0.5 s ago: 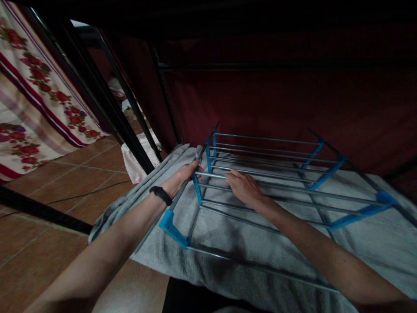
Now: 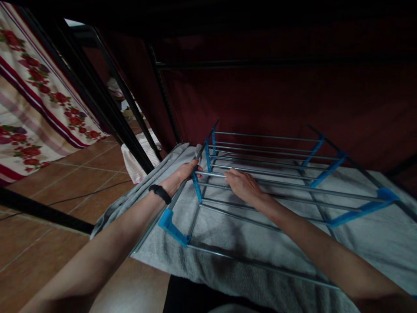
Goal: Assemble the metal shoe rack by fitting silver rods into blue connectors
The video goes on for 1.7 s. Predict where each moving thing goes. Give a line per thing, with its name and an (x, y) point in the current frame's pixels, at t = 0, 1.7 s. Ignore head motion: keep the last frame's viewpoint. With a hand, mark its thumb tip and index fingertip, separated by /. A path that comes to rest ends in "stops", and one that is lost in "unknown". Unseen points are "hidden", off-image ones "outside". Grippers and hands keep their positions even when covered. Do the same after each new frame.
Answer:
metal shoe rack with blue connectors: (274, 190) (253, 190)
silver metal rod: (280, 185) (268, 178)
left hand: (198, 159)/(201, 170) (207, 165)/(202, 167)
right hand: (226, 180)/(225, 180) (289, 167)/(282, 161)

